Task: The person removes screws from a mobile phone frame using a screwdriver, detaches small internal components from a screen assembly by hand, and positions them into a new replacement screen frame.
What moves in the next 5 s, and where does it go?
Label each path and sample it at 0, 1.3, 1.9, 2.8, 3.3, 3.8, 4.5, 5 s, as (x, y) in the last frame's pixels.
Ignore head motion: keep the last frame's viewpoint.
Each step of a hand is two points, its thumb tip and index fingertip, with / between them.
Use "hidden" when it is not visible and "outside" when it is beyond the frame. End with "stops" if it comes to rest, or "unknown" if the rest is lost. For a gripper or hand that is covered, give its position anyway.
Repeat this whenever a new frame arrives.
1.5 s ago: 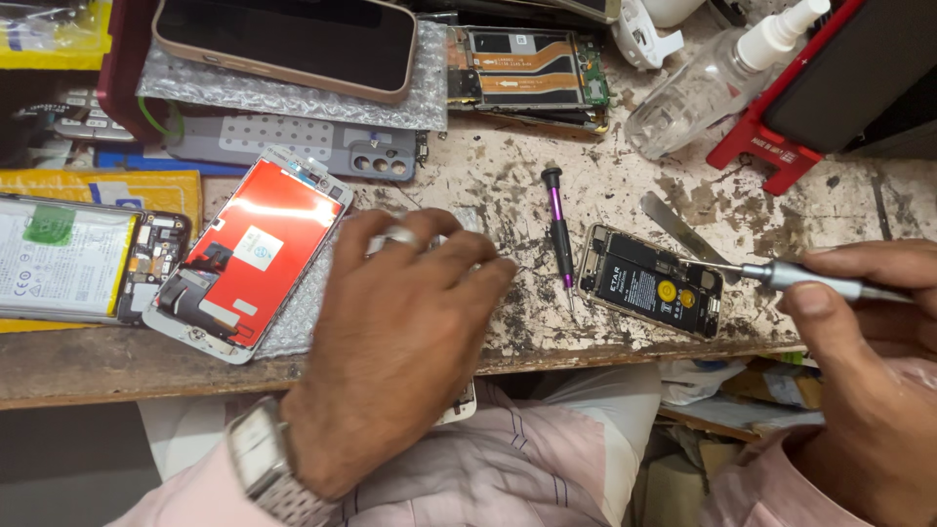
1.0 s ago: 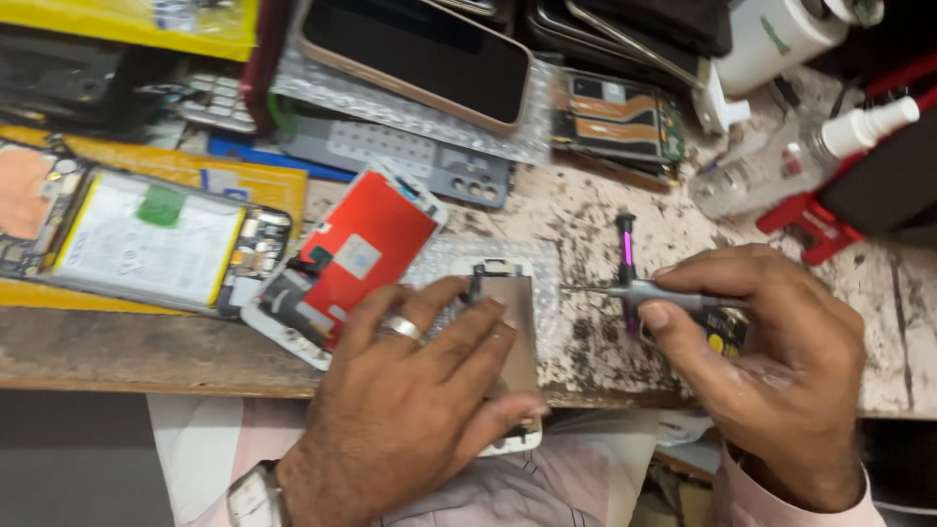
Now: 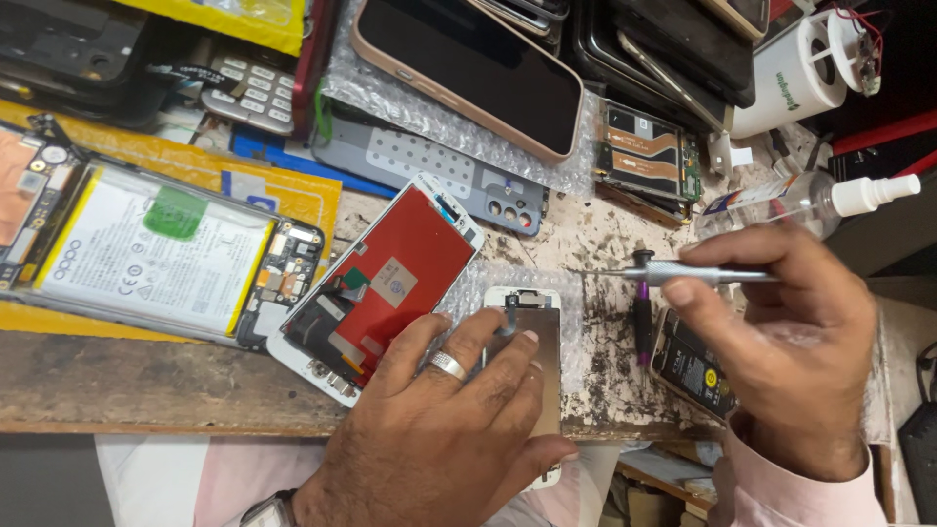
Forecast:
silver precision screwdriver: (676, 272) (686, 339) (683, 408) (729, 380) hidden hidden hidden hidden
white screen assembly with metal backplate: (533, 378) (534, 373) (517, 313) (563, 390) (533, 383) (527, 372) stops
left hand: (564, 460)/(528, 375) (573, 457)/(535, 375) (612, 407)/(610, 385) (566, 395)/(566, 365) (549, 437)/(515, 382) (544, 435)/(514, 394) stops
right hand: (677, 282)/(699, 254) (683, 349)/(707, 325) (676, 413)/(700, 396) (734, 379)/(752, 370) (602, 336)/(599, 302) (547, 307)/(548, 284) (553, 308)/(561, 291) (555, 303)/(562, 289)

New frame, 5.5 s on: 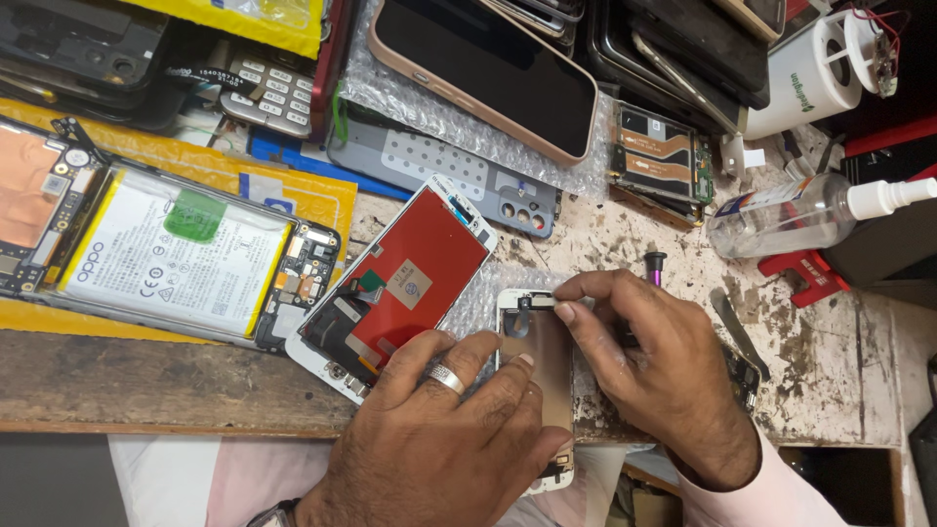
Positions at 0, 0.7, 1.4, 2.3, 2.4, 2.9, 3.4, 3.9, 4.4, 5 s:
white screen assembly with metal backplate: (539, 384) (539, 384) (539, 386) (541, 371) (537, 372) (538, 359) (540, 376) stops
left hand: (556, 447)/(525, 407) (554, 447)/(519, 406) (555, 446)/(519, 403) (550, 435)/(519, 397) (555, 434)/(516, 403) (551, 441)/(510, 403) (552, 437)/(518, 387) stops
right hand: (562, 310)/(570, 296) (563, 314)/(567, 294) (558, 328)/(567, 305) (561, 314)/(568, 287) (563, 311)/(562, 286) (565, 303)/(565, 294) (559, 296)/(558, 294) (564, 297)/(560, 297) (568, 296)/(562, 294) (571, 286)/(561, 288)

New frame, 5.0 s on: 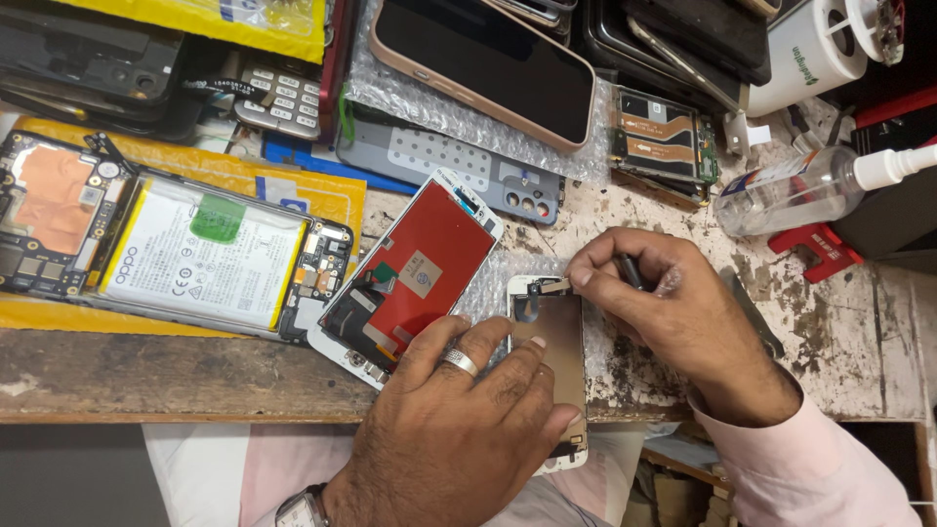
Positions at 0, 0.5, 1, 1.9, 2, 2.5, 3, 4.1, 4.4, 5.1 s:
silver precision screwdriver: (630, 271) hidden hidden hidden hidden hidden hidden hidden hidden (700, 269)
white screen assembly with metal backplate: (553, 369) (553, 370) (553, 370) (554, 373) (554, 372) (552, 385) (547, 383) (544, 370) (541, 356) (517, 358)
left hand: (569, 423)/(532, 379) (568, 426)/(529, 379) (566, 422)/(532, 376) (566, 425)/(532, 376) (566, 425)/(533, 373) (537, 389)/(543, 343) (521, 393)/(519, 356) (516, 465)/(521, 436) (502, 454)/(505, 422) (477, 454)/(481, 412)
right hand: (581, 276)/(571, 278) (563, 319)/(556, 280) (556, 306)/(561, 283) (562, 306)/(564, 278) (562, 306)/(564, 278) (557, 304)/(559, 272) (552, 306)/(552, 285) (640, 331)/(637, 277) (728, 311)/(723, 263) (685, 263)/(688, 230)

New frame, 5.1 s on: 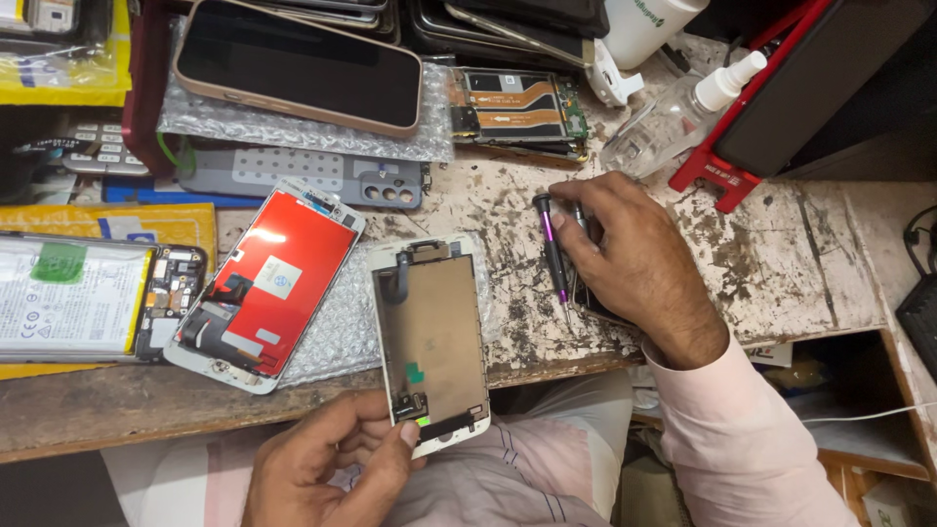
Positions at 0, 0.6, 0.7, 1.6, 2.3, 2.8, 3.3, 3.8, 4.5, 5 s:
silver precision screwdriver: (580, 220) (556, 237) stops
white screen assembly with metal backplate: (430, 343) (477, 355) (481, 362) (469, 361) (468, 359) (457, 361) (461, 357) (466, 355) (477, 352) (491, 377)
left hand: (403, 440)/(404, 401) (436, 441)/(439, 410) (444, 438)/(443, 390) (460, 366)/(455, 331) (464, 372)/(459, 327) (460, 376)/(459, 336) (460, 378)/(453, 337) (463, 385)/(452, 337) (461, 387)/(455, 345) (468, 408)/(468, 367)
right hand: (559, 217)/(558, 187) (533, 308)/(530, 250) (536, 317)/(536, 257) (505, 330)/(523, 308) (511, 342)/(531, 316) (505, 329)/(516, 307) (502, 335)/(518, 317) (508, 336)/(521, 317) (511, 351)/(522, 329) (499, 374)/(527, 364)

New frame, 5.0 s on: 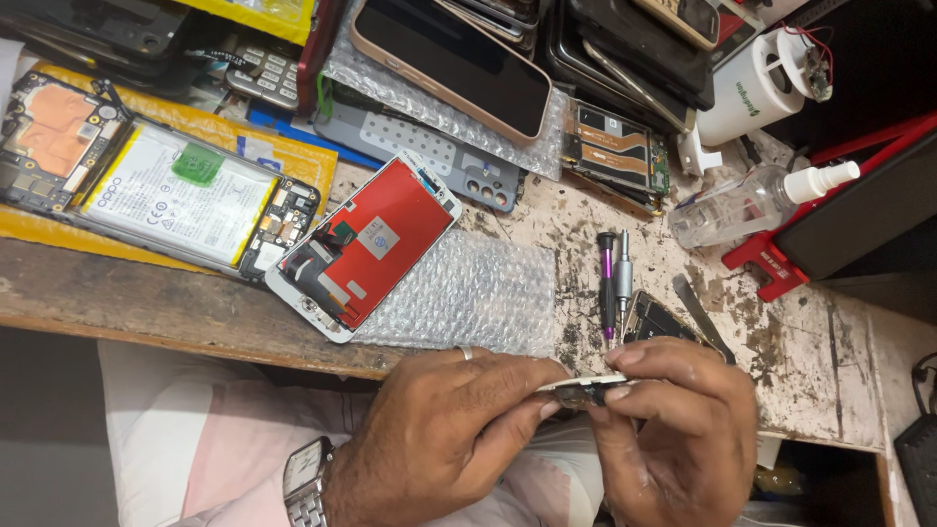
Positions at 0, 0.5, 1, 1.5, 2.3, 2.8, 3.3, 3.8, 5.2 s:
white screen assembly with metal backplate: (577, 389) (579, 388) (574, 371) (586, 359) (607, 365) (616, 368) (610, 364) (576, 366) (560, 374)
left hand: (548, 413)/(559, 374) (546, 412)/(559, 374) (550, 402)/(555, 364) (556, 405)/(563, 354) (565, 423)/(559, 387) (564, 427)/(577, 372) (564, 415)/(571, 365) (560, 398)/(560, 347) (557, 395)/(557, 361)
right hand: (578, 390)/(620, 386) (581, 389)/(625, 388) (585, 373)/(611, 360) (596, 368)/(622, 356) (602, 369)/(621, 375) (614, 356)/(632, 375) (603, 353)/(626, 371) (590, 360)/(625, 362) (586, 358)/(607, 368)

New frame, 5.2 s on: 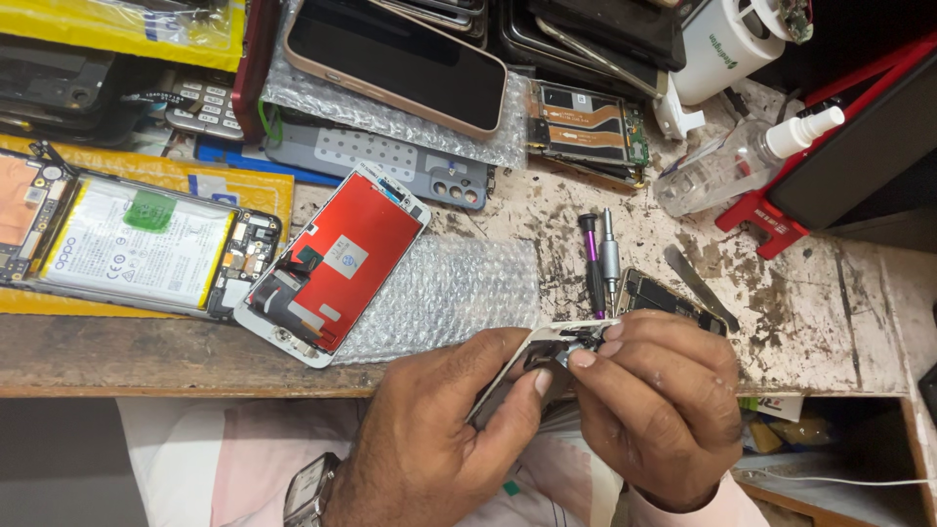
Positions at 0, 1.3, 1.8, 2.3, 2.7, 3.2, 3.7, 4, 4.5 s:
silver precision screwdriver: (609, 259) (609, 259) (609, 259) (609, 259) (609, 259) (619, 253) (680, 218) (621, 300) (590, 311)
white screen assembly with metal backplate: (539, 363) (509, 391) (495, 386) (504, 376) (497, 381) (494, 374) (490, 381) stops
left hand: (538, 385)/(535, 349) (515, 363)/(512, 330) (494, 347)/(499, 326) (492, 340)/(498, 316) (497, 336)/(499, 318) (503, 322)/(504, 307) (496, 322)/(494, 310) stops
right hand: (567, 342)/(582, 353) (546, 349)/(562, 329) (539, 360)/(568, 339) (637, 315)/(639, 300) (586, 273)/(600, 238) (613, 260)/(634, 231) (670, 220)/(721, 157) (620, 302)/(689, 271) (579, 326)/(647, 293)

